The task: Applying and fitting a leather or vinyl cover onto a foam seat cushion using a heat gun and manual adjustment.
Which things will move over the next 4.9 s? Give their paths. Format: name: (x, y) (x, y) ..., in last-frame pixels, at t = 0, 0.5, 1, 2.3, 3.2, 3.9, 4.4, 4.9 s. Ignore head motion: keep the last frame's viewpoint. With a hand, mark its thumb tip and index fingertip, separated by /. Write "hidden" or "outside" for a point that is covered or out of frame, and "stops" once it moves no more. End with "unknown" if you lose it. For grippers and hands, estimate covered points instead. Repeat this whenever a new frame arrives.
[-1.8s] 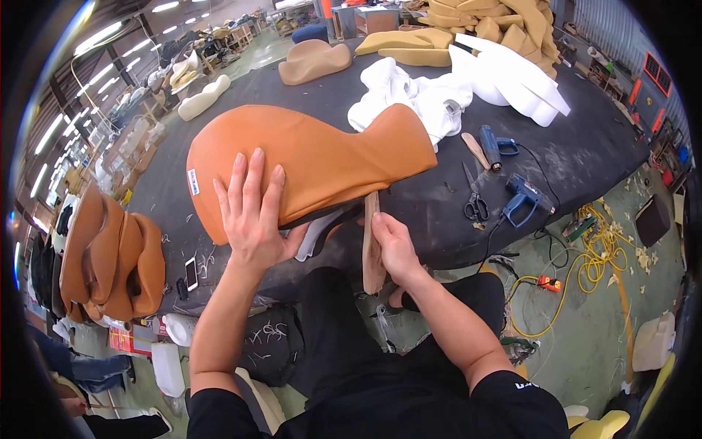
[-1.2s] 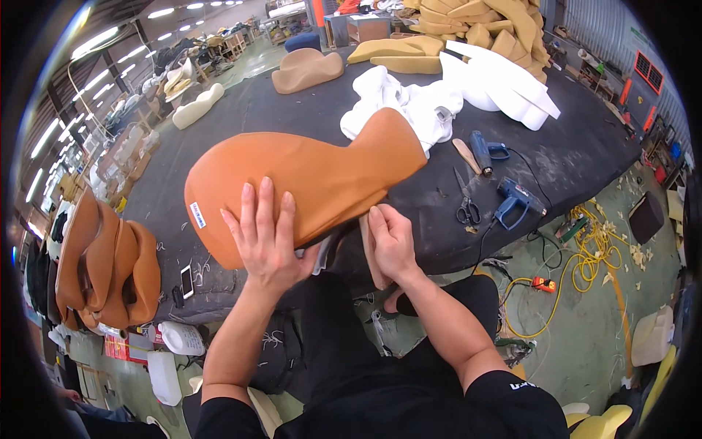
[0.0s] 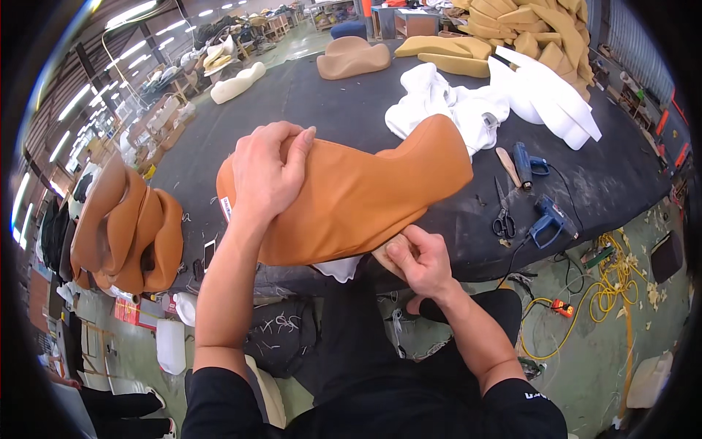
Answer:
orange leather-covered seat cushion: (342, 198) (343, 198) (351, 203) (372, 214) (399, 224) (410, 237) (393, 234) (377, 235)
flat wooden paddle tool: (384, 256) (389, 259) (390, 267) (395, 286) (407, 309) (407, 323) (402, 315) (409, 308)
left hand: (308, 131)/(299, 137) (315, 136)/(308, 145) (328, 143)/(318, 155) (342, 155)/(335, 165) (382, 220)/(355, 212) (392, 261)/(362, 233) (352, 261)/(321, 237) (334, 264)/(309, 243)
right hand: (390, 242)/(397, 244) (393, 248)/(401, 250) (399, 250)/(401, 261) (403, 267)/(405, 278) (419, 290)/(414, 299) (418, 307)/(410, 315) (413, 315)/(409, 319) (418, 307)/(418, 312)

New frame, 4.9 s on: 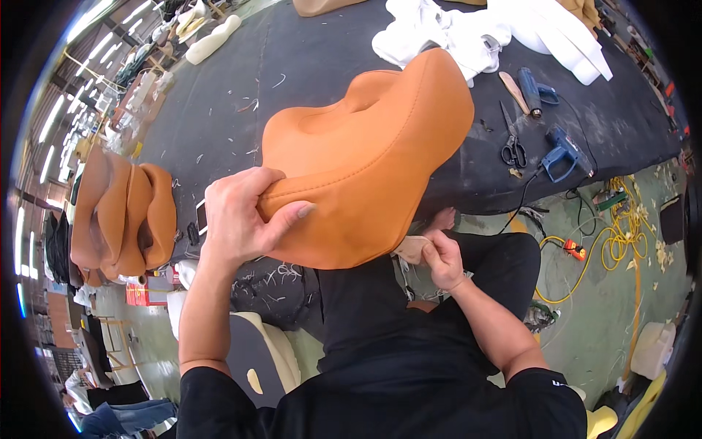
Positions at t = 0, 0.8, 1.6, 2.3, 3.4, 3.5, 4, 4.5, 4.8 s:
left hand: (308, 207)/(277, 185) (311, 203)/(284, 187) (298, 214)/(273, 195) (305, 211)/(278, 195) stops
right hand: (421, 248)/(421, 253) (414, 223)/(408, 244) (400, 247)/(397, 245) (402, 239)/(412, 243) (401, 238)/(398, 219) (399, 242)/(394, 221) (399, 238)/(399, 228) (413, 244)/(424, 223) (414, 240)/(430, 229)

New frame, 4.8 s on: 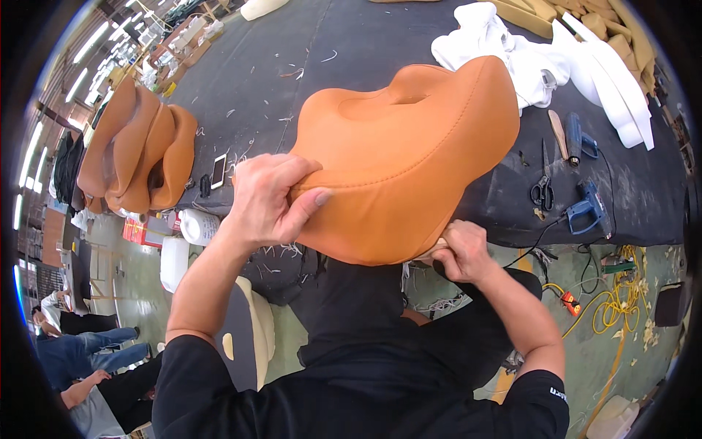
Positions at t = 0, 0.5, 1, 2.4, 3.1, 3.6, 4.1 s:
orange leather-covered seat cushion: (395, 165) (389, 172) (386, 173) (364, 87) (369, 69) (357, 71) (364, 70)
flat wooden paddle tool: (430, 252) (414, 264) (443, 255) (512, 185) stops
left hand: (324, 194)/(312, 174) (341, 203)/(316, 173) (348, 201)/(318, 165) (377, 27)/(329, 30) (390, 7)/(344, 12) (405, 11)/(355, 10) (417, 12)/(369, 7)
right hand: (429, 253)/(447, 246) (421, 255)/(433, 260) (458, 255)/(470, 260) (435, 201)/(426, 121) (381, 153)/(364, 99) (342, 150)/(337, 136) (366, 148)/(352, 124)

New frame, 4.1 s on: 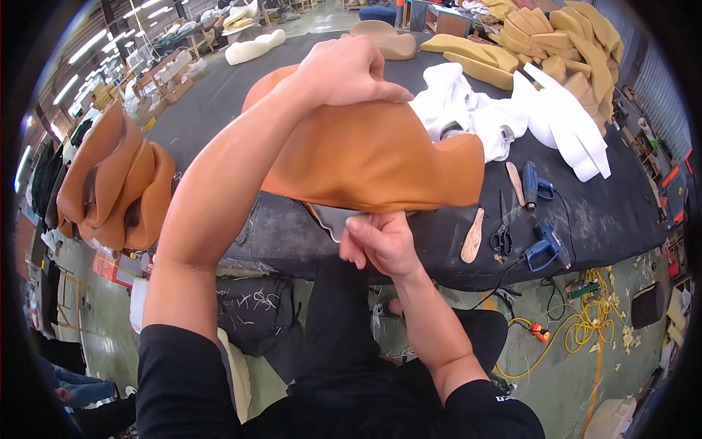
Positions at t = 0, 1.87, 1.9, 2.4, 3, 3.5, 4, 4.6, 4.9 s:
orange leather-covered seat cushion: (356, 151) (377, 156) (377, 156) (381, 163) (370, 231) (359, 226) (356, 154) (371, 137) (368, 130)
left hand: (403, 101)/(363, 90) (388, 83)/(349, 76) (388, 83)/(349, 76) (393, 107)/(359, 91) (342, 240)/(319, 176) (339, 300)/(312, 264) (316, 226)/(279, 172) (325, 186)/(318, 84) (326, 132)/(319, 71)
right hand: (356, 219)/(343, 197) (425, 244)/(405, 246) (426, 244)/(405, 245) (412, 223)/(397, 240) (374, 287)/(363, 275) (385, 286)/(377, 270) (400, 201)/(387, 178) (422, 164)/(426, 171) (433, 157)/(435, 168)

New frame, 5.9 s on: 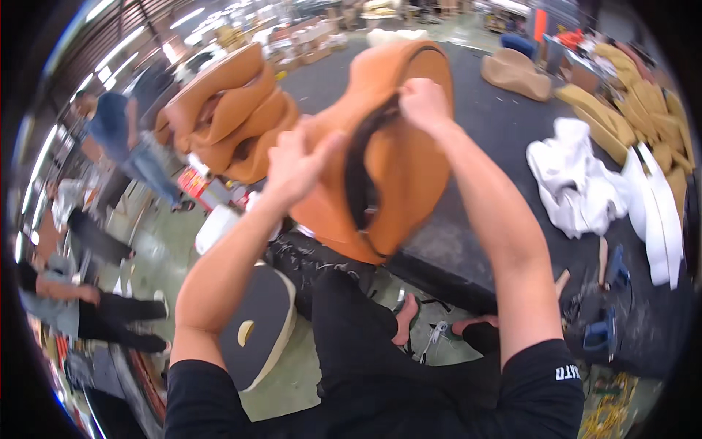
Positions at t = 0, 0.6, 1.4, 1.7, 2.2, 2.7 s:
orange leather-covered seat cushion: (378, 154) (362, 239) (414, 249) (414, 249) (409, 250) (402, 252)
left hand: (339, 138)/(306, 122) (428, 287)/(422, 271) (414, 302)/(414, 282) (421, 293)/(421, 285) (416, 286)/(421, 284) (419, 303)/(421, 280)
right hand: (403, 93)/(405, 97) (388, 231)/(390, 230) (482, 286)/(484, 276) (454, 278)/(453, 271) (440, 289)/(447, 288) (435, 293)/(445, 298)

